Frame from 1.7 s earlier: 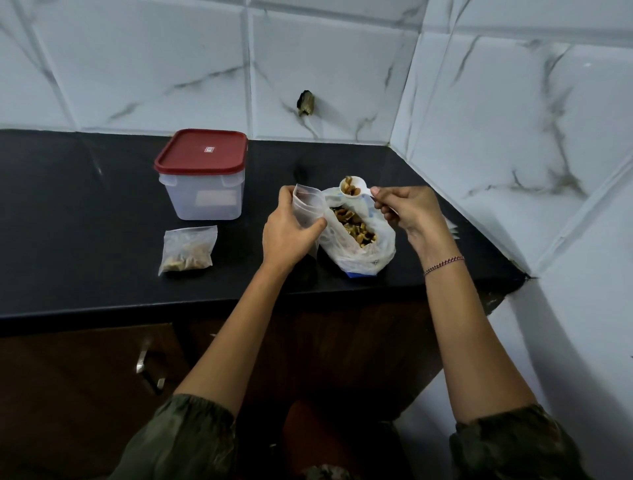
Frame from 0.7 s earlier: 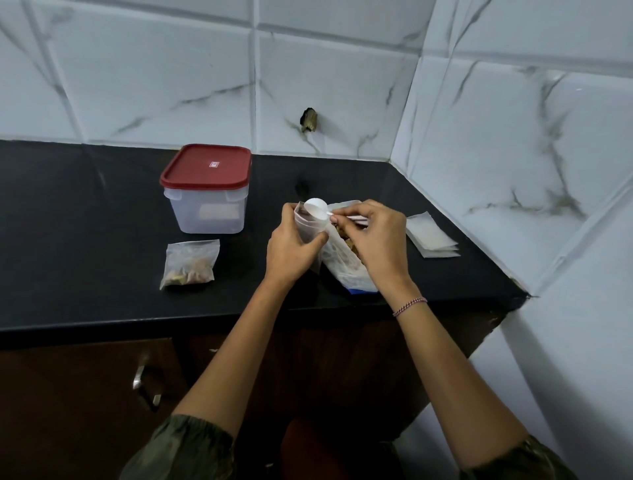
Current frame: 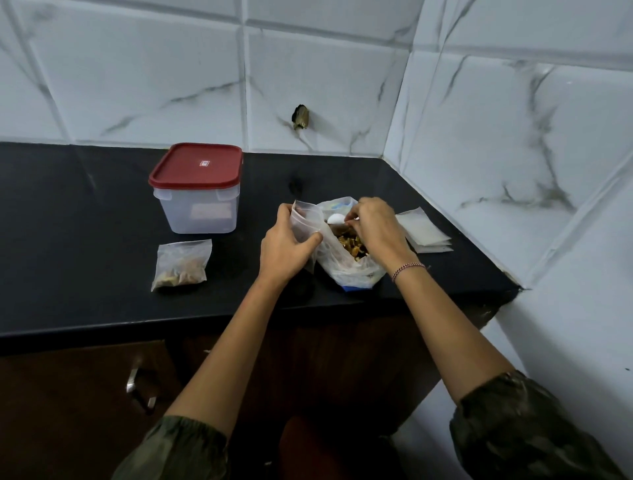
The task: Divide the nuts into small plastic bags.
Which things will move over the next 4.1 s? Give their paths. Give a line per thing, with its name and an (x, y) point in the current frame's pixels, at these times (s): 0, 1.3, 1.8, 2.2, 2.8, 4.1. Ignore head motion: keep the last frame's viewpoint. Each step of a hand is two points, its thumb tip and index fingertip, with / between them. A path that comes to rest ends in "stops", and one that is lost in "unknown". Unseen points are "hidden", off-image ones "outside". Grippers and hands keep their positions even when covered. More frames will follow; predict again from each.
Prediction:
white plastic measuring spoon: (344, 220) (354, 219) (331, 195) (318, 209) (320, 214) (290, 258)
small clear zip bag: (307, 228) (306, 227) (306, 226) (304, 227) (304, 227) (252, 211)
left hand: (320, 231)/(301, 211) (325, 226)/(302, 219) (323, 227)/(304, 221) (321, 228)/(303, 221) (320, 227)/(302, 220) (274, 205)/(257, 200)
right hand: (349, 217)/(348, 216) (365, 214)/(367, 224) (339, 189)/(341, 198) (323, 206)/(324, 206) (327, 213)/(331, 212) (267, 254)/(267, 224)

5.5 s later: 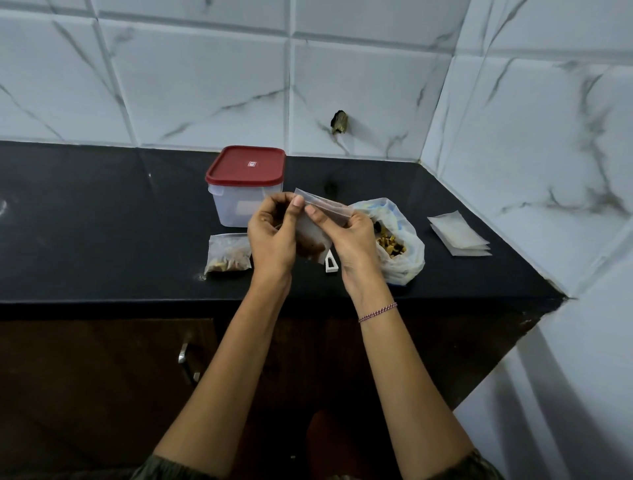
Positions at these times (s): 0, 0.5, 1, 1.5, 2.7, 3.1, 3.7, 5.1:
small clear zip bag: (316, 227) (316, 225) (314, 222) (309, 226) (231, 237) (229, 249) (236, 247) (237, 249)
left hand: (299, 197)/(301, 198) (298, 196)/(300, 198) (299, 196)/(305, 200) (292, 198)/(296, 204) (215, 218)/(204, 217) (205, 229)/(203, 223) (222, 232)/(229, 241) (224, 245)/(234, 241)
right hand: (305, 209)/(308, 201) (311, 206)/(309, 202) (314, 203)/(310, 202) (325, 204)/(311, 206) (244, 228)/(255, 212) (246, 232)/(248, 229) (243, 232)/(243, 242) (240, 246)/(239, 236)

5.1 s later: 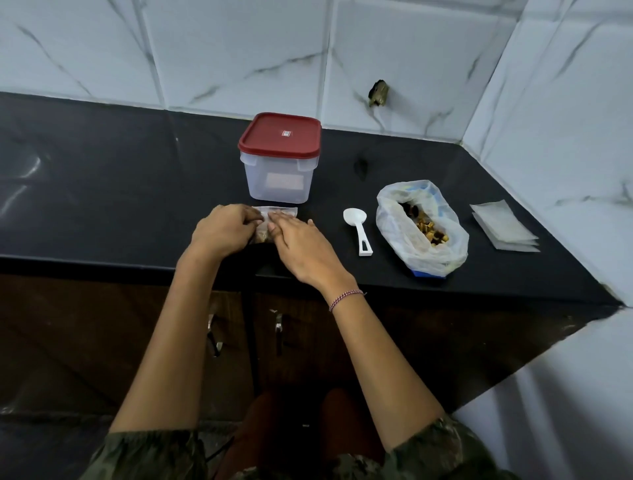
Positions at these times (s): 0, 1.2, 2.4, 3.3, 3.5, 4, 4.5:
left hand: (254, 219)/(264, 215) (267, 201)/(268, 188) (264, 209)/(265, 195) (428, 197)/(418, 167) (485, 203)/(474, 189) (514, 232)/(516, 236) (507, 238)/(508, 244)
right hand: (271, 221)/(269, 210) (280, 220)/(290, 193) (274, 233)/(277, 203) (450, 194)/(455, 172) (514, 198)/(515, 186) (531, 228)/(533, 230) (522, 232)/(523, 235)

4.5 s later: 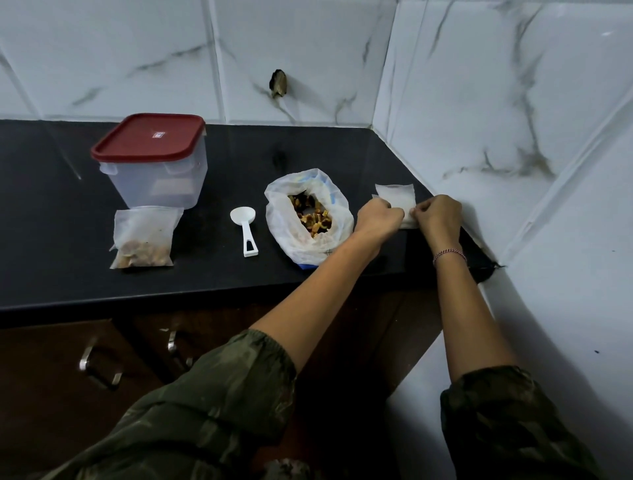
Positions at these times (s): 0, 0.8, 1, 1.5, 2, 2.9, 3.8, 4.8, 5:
small clear zip bag: (398, 202) (405, 180) (395, 173) (308, 173) (247, 182) (235, 212) (232, 208) (221, 216) (216, 215)
left hand: (394, 217)/(392, 223) (395, 189)/(392, 196) (379, 176)/(384, 191) (288, 166)/(295, 153) (258, 193)/(259, 200) (224, 213)/(228, 216) (243, 213)/(235, 210) (259, 223)/(247, 191) (261, 224)/(236, 195)
right hand: (414, 208)/(417, 211) (417, 185)/(420, 188) (401, 182)/(407, 185) (337, 157)/(339, 154) (266, 197)/(267, 198) (262, 216)/(268, 221) (249, 202)/(262, 197) (240, 195)/(233, 174) (262, 188)/(256, 163)

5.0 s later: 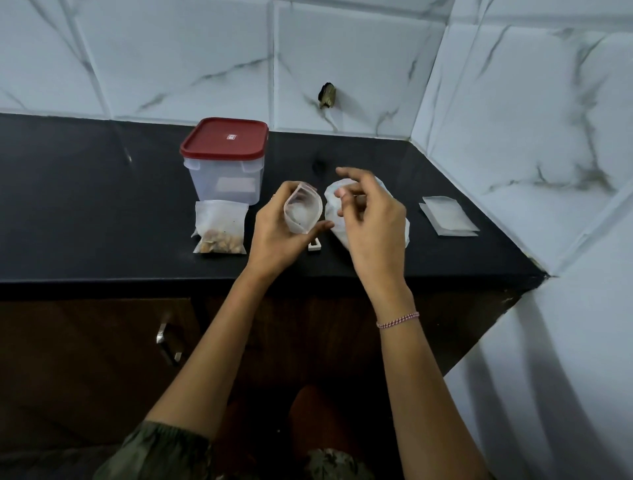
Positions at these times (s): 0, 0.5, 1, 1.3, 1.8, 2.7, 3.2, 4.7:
white plastic measuring spoon: (314, 239) (309, 220) (339, 191) (389, 199) (378, 210) (368, 211) (381, 193) (374, 174)
small clear zip bag: (303, 209) (287, 207) (287, 206) (309, 210) (335, 222) (343, 222) (322, 209) (307, 197)
left hand: (336, 220)/(313, 193) (317, 213)/(299, 196) (318, 212)/(297, 199) (333, 219)/(315, 204) (351, 233)/(337, 216) (357, 242)/(338, 223) (349, 213)/(325, 206) (328, 199)/(310, 192)
right hand: (345, 187)/(341, 165) (313, 216)/(316, 202) (348, 190)/(343, 185) (409, 200)/(403, 208) (397, 203)/(382, 198) (383, 203)/(378, 211) (394, 195)/(389, 196) (377, 172)/(375, 169)

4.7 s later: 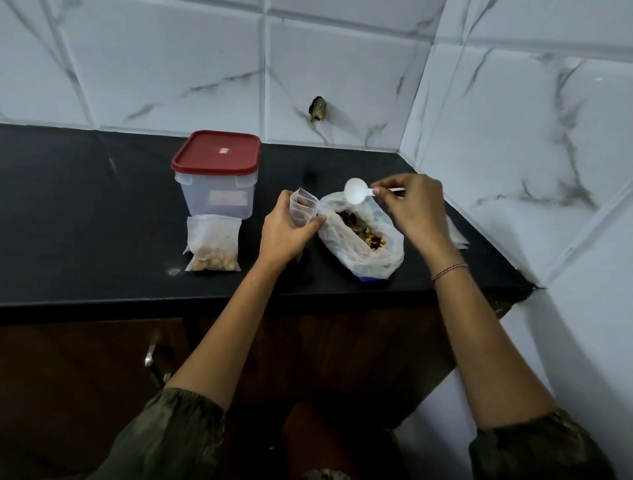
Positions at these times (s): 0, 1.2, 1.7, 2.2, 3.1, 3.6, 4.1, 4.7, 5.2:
white plastic measuring spoon: (371, 191) (373, 217) (365, 224) (383, 208) (322, 206) (375, 199) (358, 218) (368, 212) (369, 213)
small clear zip bag: (303, 212) (322, 225) (324, 226) (316, 218) (309, 216) (308, 216) (312, 219) stops
left hand: (324, 215)/(305, 207) (347, 248)/(319, 218) (347, 247)/(321, 217) (343, 220)/(314, 211) (335, 214)/(310, 205) (331, 216)/(308, 207) (329, 219)/(312, 211) stops
right hand: (373, 188)/(371, 185) (378, 211)/(374, 210) (369, 216)/(369, 223) (395, 206)/(389, 207) (330, 210)/(329, 202) (376, 195)/(377, 195) (361, 213)/(359, 214) (372, 207)/(370, 206) (372, 205)/(371, 206)

